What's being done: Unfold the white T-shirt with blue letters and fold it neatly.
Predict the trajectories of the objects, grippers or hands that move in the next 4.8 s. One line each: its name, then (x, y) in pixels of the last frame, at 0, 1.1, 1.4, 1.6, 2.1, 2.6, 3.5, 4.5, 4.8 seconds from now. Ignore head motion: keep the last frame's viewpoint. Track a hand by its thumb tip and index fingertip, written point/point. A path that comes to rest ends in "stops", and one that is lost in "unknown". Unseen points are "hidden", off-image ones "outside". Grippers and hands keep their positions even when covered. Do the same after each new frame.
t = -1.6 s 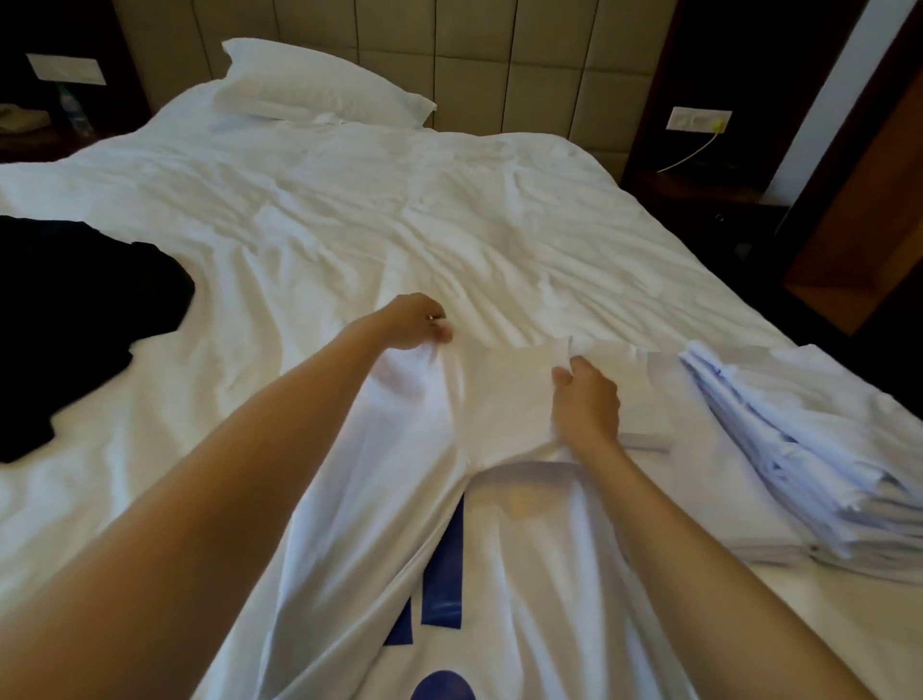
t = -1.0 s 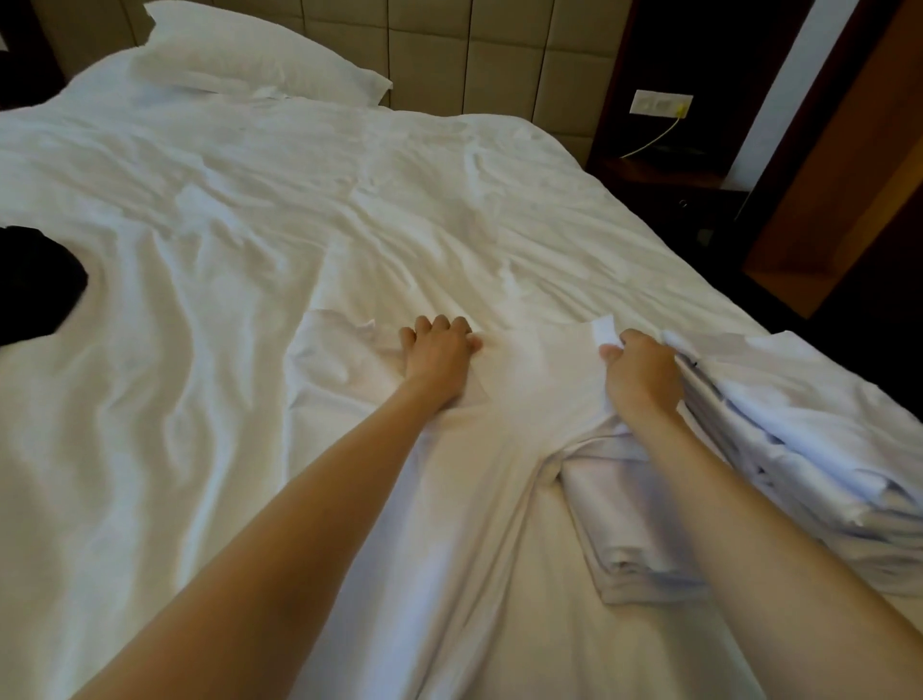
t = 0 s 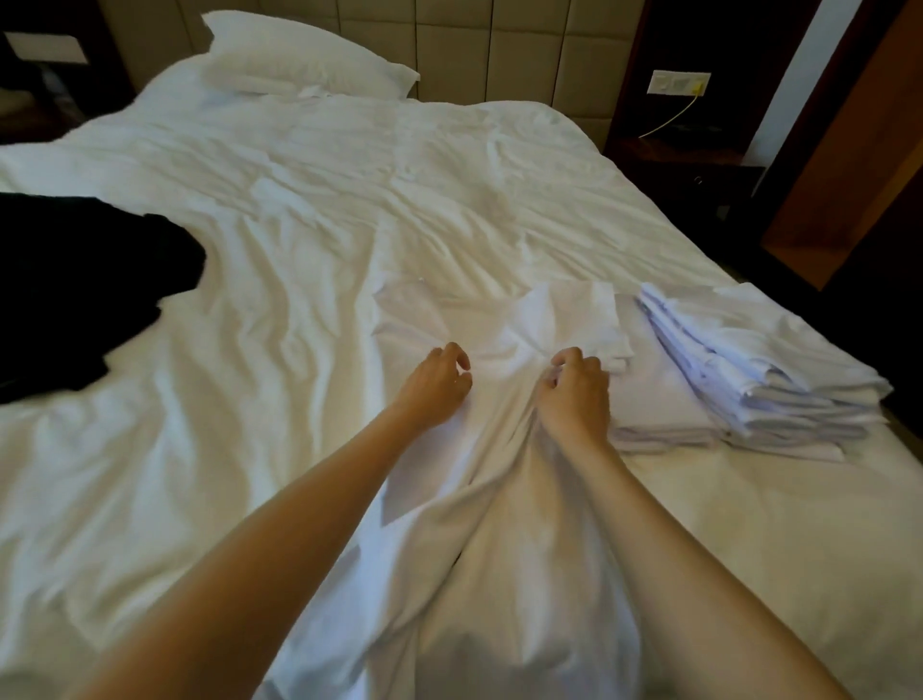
white T-shirt with blue letters: (469, 476) (488, 558) (500, 567) (499, 562) (488, 581) (487, 580) (475, 483) (471, 485) (475, 478)
left hand: (464, 373)/(460, 365) outside outside/(398, 687) outside/(387, 675) outside outside (409, 568)/(401, 570) (403, 563)/(408, 513) (403, 525)/(389, 518)
right hand: (551, 376)/(556, 361) (592, 619)/(589, 610) (610, 654)/(624, 665) (610, 693)/outside outside outside/(673, 678) (581, 531)/(583, 538) (569, 542)/(561, 516) (587, 529)/(594, 526)

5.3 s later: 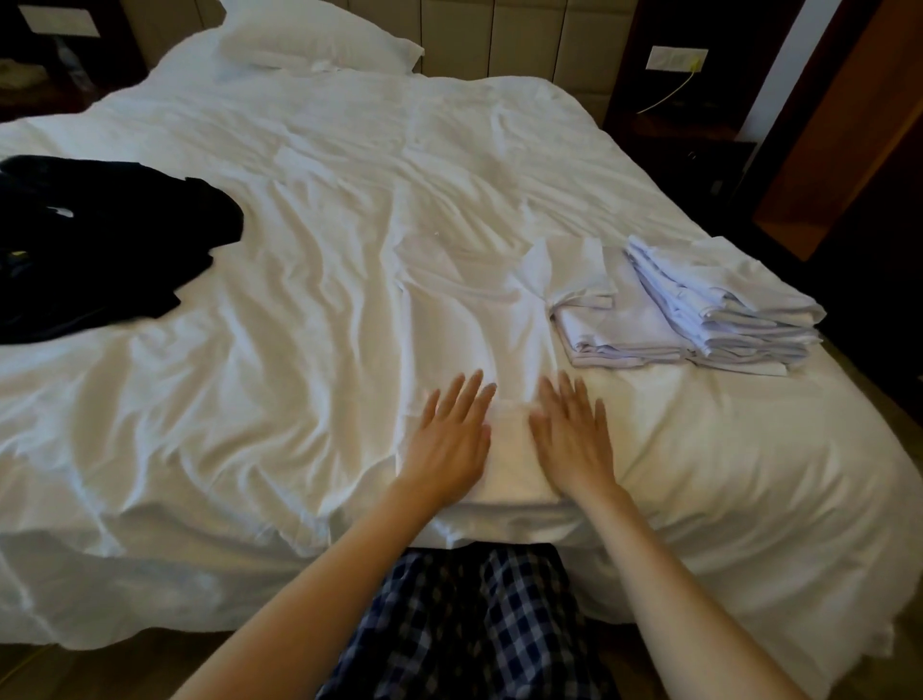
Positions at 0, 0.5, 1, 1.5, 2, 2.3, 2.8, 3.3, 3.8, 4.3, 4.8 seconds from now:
white T-shirt with blue letters: (483, 368) (498, 394) (502, 377) (470, 378) (470, 374) (475, 365) (485, 363) (496, 411) (492, 419) (489, 418) (485, 326)
left hand: (482, 417)/(482, 374) (508, 330)/(499, 302) (502, 265)/(507, 268) (442, 246)/(447, 263) (419, 257)/(371, 239) (427, 251)/(414, 259) (441, 284)/(444, 272) (449, 397)/(461, 344) (472, 375)/(477, 351) (450, 316)/(418, 338) (431, 248)/(425, 243)
right hand: (538, 404)/(548, 374) (586, 306)/(607, 293) (566, 269)/(577, 278) (460, 266)/(463, 250) (481, 280)/(512, 258) (479, 268)/(505, 274) (528, 286)/(526, 267) (546, 334)/(548, 331) (526, 365)/(550, 356) (503, 334)/(536, 327) (525, 265)/(534, 251)

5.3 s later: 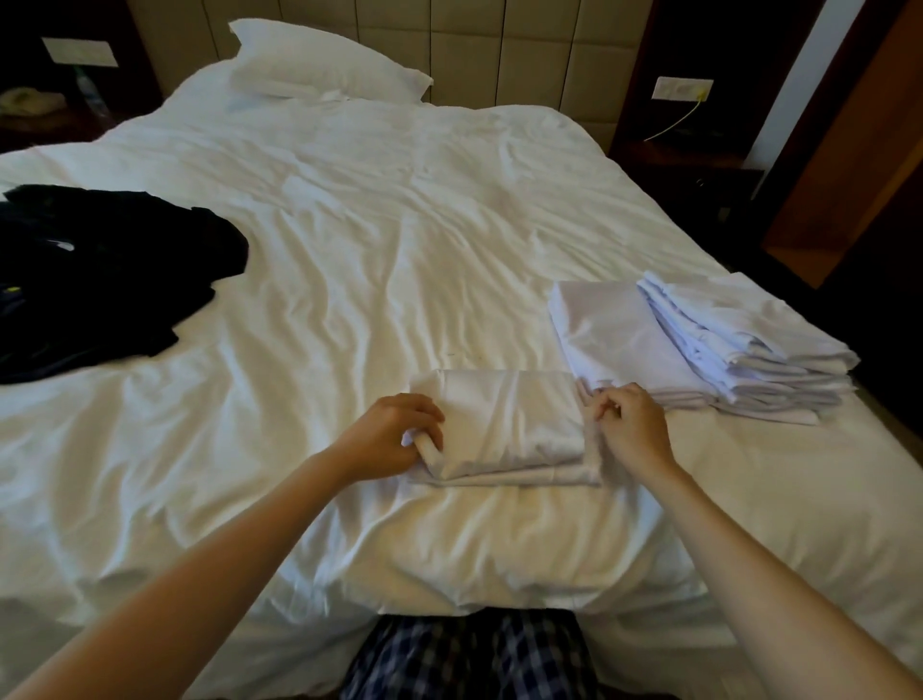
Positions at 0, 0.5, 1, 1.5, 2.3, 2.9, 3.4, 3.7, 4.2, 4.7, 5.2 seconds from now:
white T-shirt with blue letters: (508, 427) (503, 427) (494, 429) (497, 438) (477, 427) (598, 341) (601, 340) (603, 337) (616, 334) stops
left hand: (416, 449)/(435, 451) (401, 441)/(430, 451) (488, 404)/(479, 366) (447, 393)/(421, 368) (446, 457)/(455, 450) (572, 326)/(582, 304) (581, 341)/(556, 323) (588, 341)/(529, 310) (522, 318)/(503, 275) (342, 305)/(330, 266) (174, 378)/(164, 353)
right hand: (610, 418)/(591, 420) (565, 420)/(574, 432) (500, 401)/(499, 367) (544, 415)/(594, 398) (536, 443)/(534, 448) (636, 354)/(636, 345) (609, 367)/(620, 365) (615, 365)/(641, 384) (568, 345)/(583, 328) (406, 331)/(411, 303) (254, 382)/(251, 352)

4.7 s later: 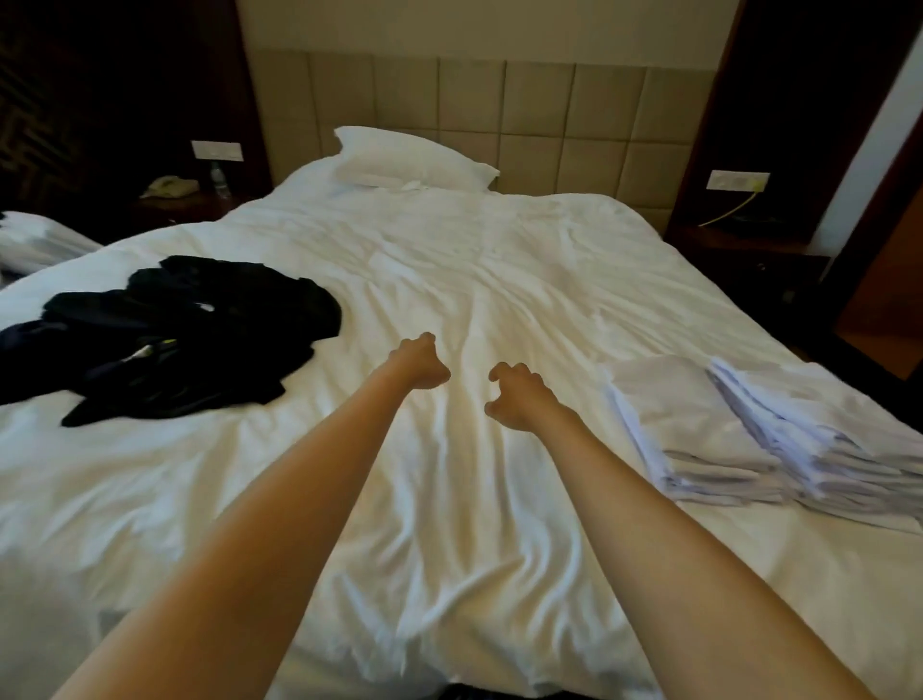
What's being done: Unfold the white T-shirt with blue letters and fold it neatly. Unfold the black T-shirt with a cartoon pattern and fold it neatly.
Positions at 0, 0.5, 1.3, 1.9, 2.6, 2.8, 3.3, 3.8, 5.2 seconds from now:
black T-shirt with cartoon pattern: (180, 375) (180, 375) (180, 375) (212, 373) (302, 429) (357, 441) (381, 461) (410, 457) (467, 452)
left hand: (434, 373)/(425, 337) (285, 425)/(276, 403) (278, 401)/(292, 392) (287, 397)/(289, 392) (401, 451)/(407, 444) (352, 438)/(356, 397) (393, 466)/(401, 458) (396, 358)/(383, 358) (426, 413)/(432, 371)
right hand: (489, 400)/(493, 374) (352, 435)/(349, 407) (340, 459)/(335, 436) (343, 451)/(341, 438) (472, 437)/(461, 425) (539, 426)/(535, 430) (456, 472)/(433, 415) (551, 402)/(551, 403) (609, 313)/(632, 355)

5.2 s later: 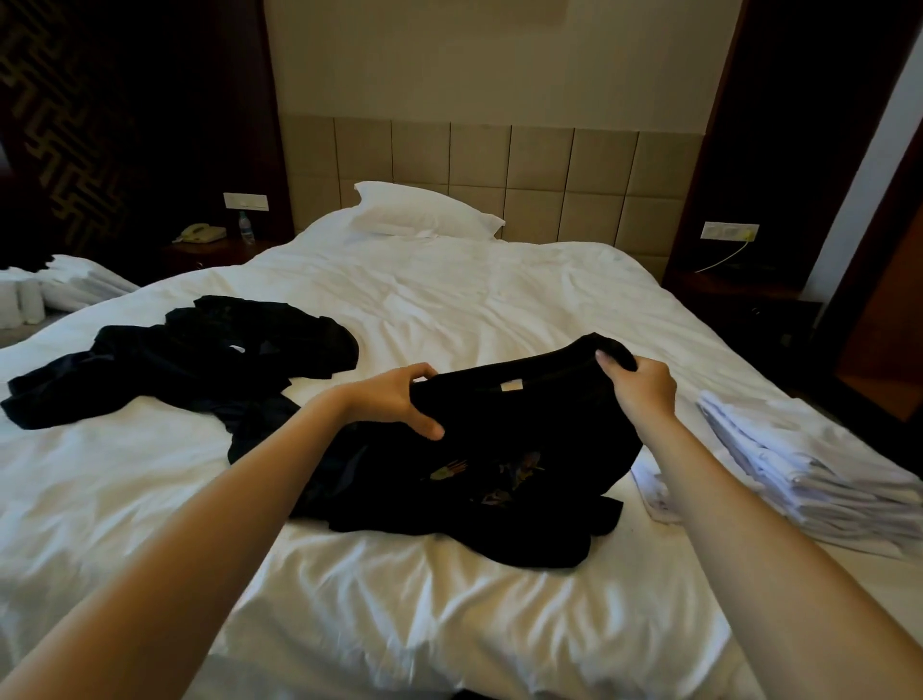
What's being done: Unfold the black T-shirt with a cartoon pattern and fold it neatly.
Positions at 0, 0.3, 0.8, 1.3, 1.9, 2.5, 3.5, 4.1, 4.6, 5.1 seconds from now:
black T-shirt with cartoon pattern: (476, 462) (471, 459) (463, 446) (466, 440) (448, 432) (437, 421) (439, 463) (443, 506) (438, 520) (427, 522)
left hand: (439, 432)/(445, 396) (424, 376)/(419, 363) (386, 344)/(374, 351) (412, 346)/(416, 345) (417, 362)/(413, 340) (407, 446)/(401, 419) (455, 588)/(463, 579) (404, 643)/(388, 616) (316, 561)/(293, 516) (241, 561)/(228, 587)
right hand: (599, 347)/(619, 383) (588, 358)/(610, 389) (567, 369)/(585, 381) (549, 357)/(560, 361) (511, 372)/(508, 351) (525, 449)/(550, 452) (505, 560)/(510, 549) (554, 598)/(554, 595) (355, 653)/(370, 573) (386, 630)/(356, 602)

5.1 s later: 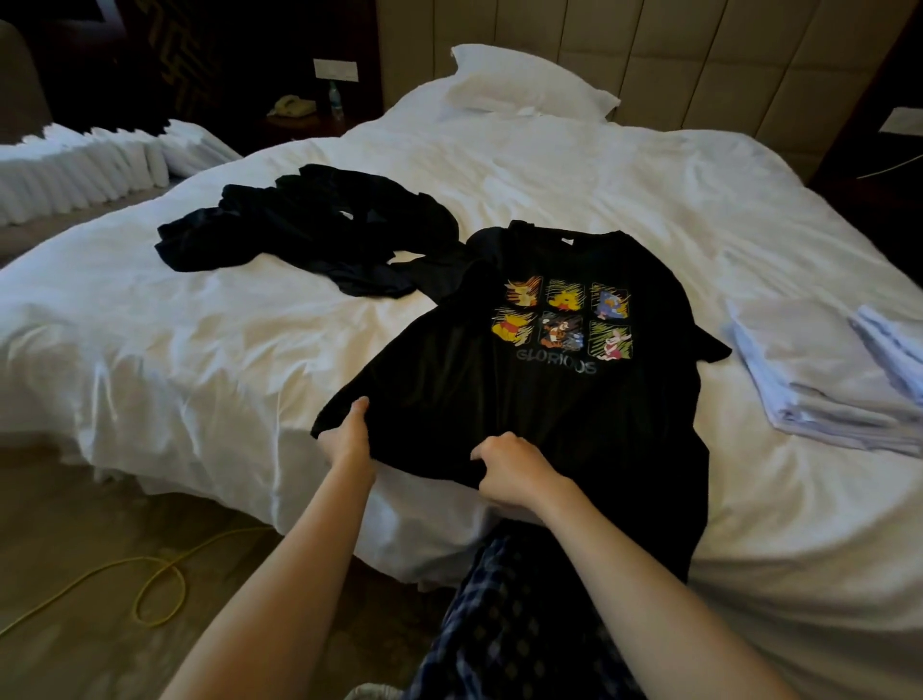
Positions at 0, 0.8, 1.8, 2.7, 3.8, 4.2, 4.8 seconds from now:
black T-shirt with cartoon pattern: (541, 390) (541, 397) (546, 358) (556, 358) (561, 340) (571, 338) (571, 342)
left hand: (367, 399)/(353, 420) (380, 369)/(374, 347) (426, 240)/(416, 242) (598, 234)/(583, 226) (710, 297)/(706, 286) (723, 292)/(713, 293) (660, 322)/(643, 285)
right hand: (496, 474)/(466, 450) (507, 392)/(494, 401) (482, 287)/(482, 268) (636, 289)/(625, 281) (750, 277)/(768, 270) (756, 271)/(773, 275) (697, 273)/(689, 280)

